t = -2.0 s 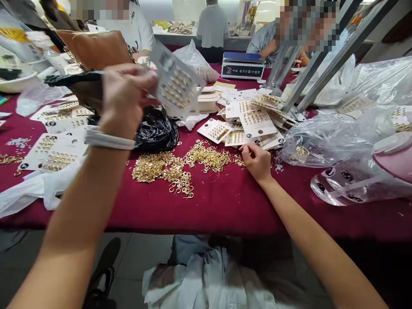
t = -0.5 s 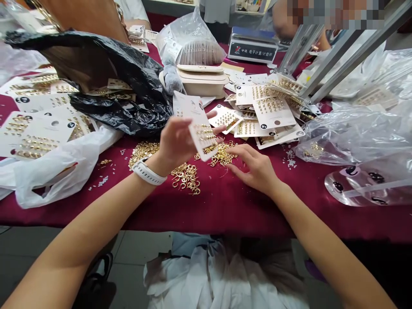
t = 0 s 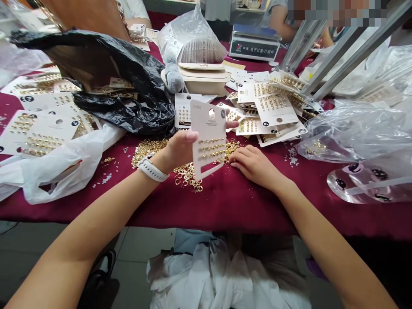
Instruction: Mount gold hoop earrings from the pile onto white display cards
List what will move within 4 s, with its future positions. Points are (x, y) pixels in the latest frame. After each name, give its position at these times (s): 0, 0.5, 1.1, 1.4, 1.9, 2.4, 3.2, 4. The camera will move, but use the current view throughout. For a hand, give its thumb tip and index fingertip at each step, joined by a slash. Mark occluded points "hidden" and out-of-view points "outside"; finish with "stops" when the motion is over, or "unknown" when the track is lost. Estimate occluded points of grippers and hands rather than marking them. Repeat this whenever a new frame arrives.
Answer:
white earring display card: (209, 137) (212, 136) (216, 134) (220, 139) (222, 145) (223, 142) (216, 132) (216, 136)
right hand: (231, 162)/(228, 162) (235, 161)/(237, 162) (248, 145)/(252, 141) (244, 150)/(243, 151) (241, 152)/(239, 154) (239, 154)/(239, 151) (247, 150)/(244, 149) (245, 147)/(249, 145)

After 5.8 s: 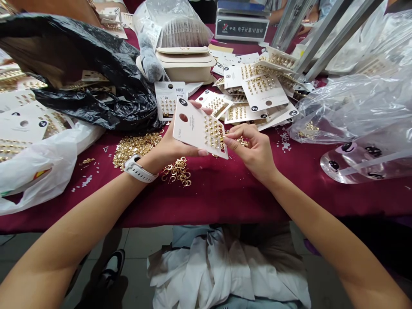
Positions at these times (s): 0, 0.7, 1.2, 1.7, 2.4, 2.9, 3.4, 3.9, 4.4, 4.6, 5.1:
white earring display card: (200, 127) (203, 130) (202, 128) (207, 135) (200, 130) (204, 136) (205, 140) (204, 140) (201, 135) (201, 131) (206, 125)
left hand: (208, 158)/(200, 109) (210, 159)/(206, 108) (209, 156)/(208, 103) (216, 164)/(216, 105) (203, 152)/(210, 104) (207, 164)/(217, 108) (210, 165)/(219, 114) (208, 165)/(220, 113) (206, 158)/(212, 106) (208, 159)/(209, 100) (223, 156)/(208, 102)
right hand: (223, 140)/(226, 142) (225, 137)/(222, 141) (236, 137)/(236, 133) (243, 130)/(242, 127) (245, 142)/(245, 143) (246, 128)/(245, 130) (231, 143)/(237, 143) (227, 146)/(231, 148) (234, 143)/(229, 137) (233, 144)/(226, 133) (213, 156)/(213, 135)

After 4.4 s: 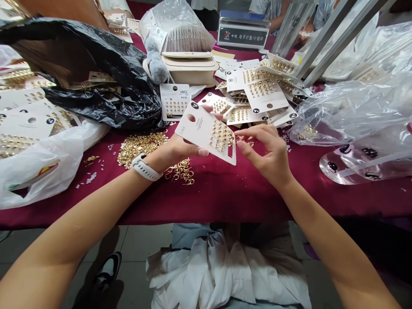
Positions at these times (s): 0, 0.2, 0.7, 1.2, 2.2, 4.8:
white earring display card: (207, 133) (206, 129) (210, 125) (246, 112) (240, 118) (282, 186)
left hand: (212, 155)/(217, 107) (213, 155)/(214, 101) (227, 154)/(213, 102) (224, 145)/(220, 110) (220, 137)/(217, 130) (265, 185)/(259, 182)
right hand: (238, 142)/(233, 136) (236, 143)/(230, 132) (216, 155)/(217, 135) (228, 139)/(219, 134) (223, 142)/(212, 136) unknown

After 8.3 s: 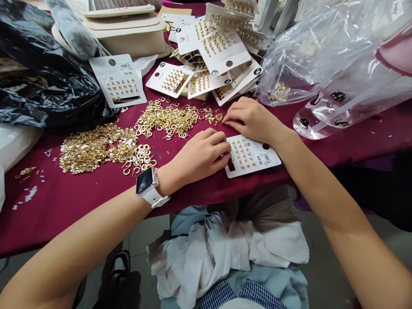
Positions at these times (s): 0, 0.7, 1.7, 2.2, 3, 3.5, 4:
right hand: (226, 121)/(221, 126) (226, 121)/(220, 126) (221, 121)/(220, 123) (233, 149)/(233, 152) stops

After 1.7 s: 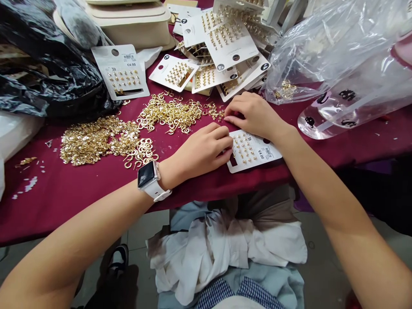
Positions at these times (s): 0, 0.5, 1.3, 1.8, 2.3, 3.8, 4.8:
left hand: (233, 149)/(227, 149) (232, 148)/(226, 149) (232, 148)/(224, 150) (231, 147)/(223, 150) (230, 148)/(223, 150) (223, 145)/(224, 151) (230, 153)/(226, 156)
right hand: (224, 117)/(223, 120) (237, 145)/(236, 149) (238, 145)/(235, 149) (237, 145)/(236, 148) (236, 146)/(235, 147) (236, 147)/(234, 148) (236, 143)/(236, 147)

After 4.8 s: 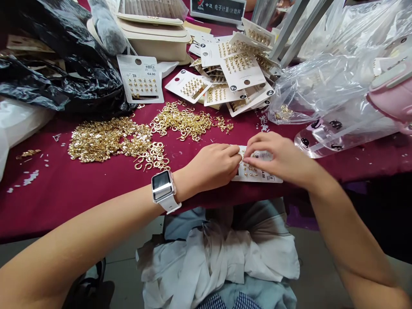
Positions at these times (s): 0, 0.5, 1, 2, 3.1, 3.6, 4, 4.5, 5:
left hand: (238, 163)/(233, 165) (237, 163)/(231, 166) (237, 165)/(232, 167) (237, 164)/(231, 166) (238, 164)/(231, 166) (238, 163)/(231, 165) (239, 161)/(233, 162) (235, 160)/(231, 165) (226, 159)/(229, 168)
right hand: (245, 154)/(244, 157) (235, 127)/(230, 128) (232, 130)/(229, 130) (233, 129)/(232, 131) (239, 133)/(238, 139) (234, 130)/(233, 134) (246, 160)/(246, 161) (239, 159)/(239, 160) (238, 159)/(238, 160)

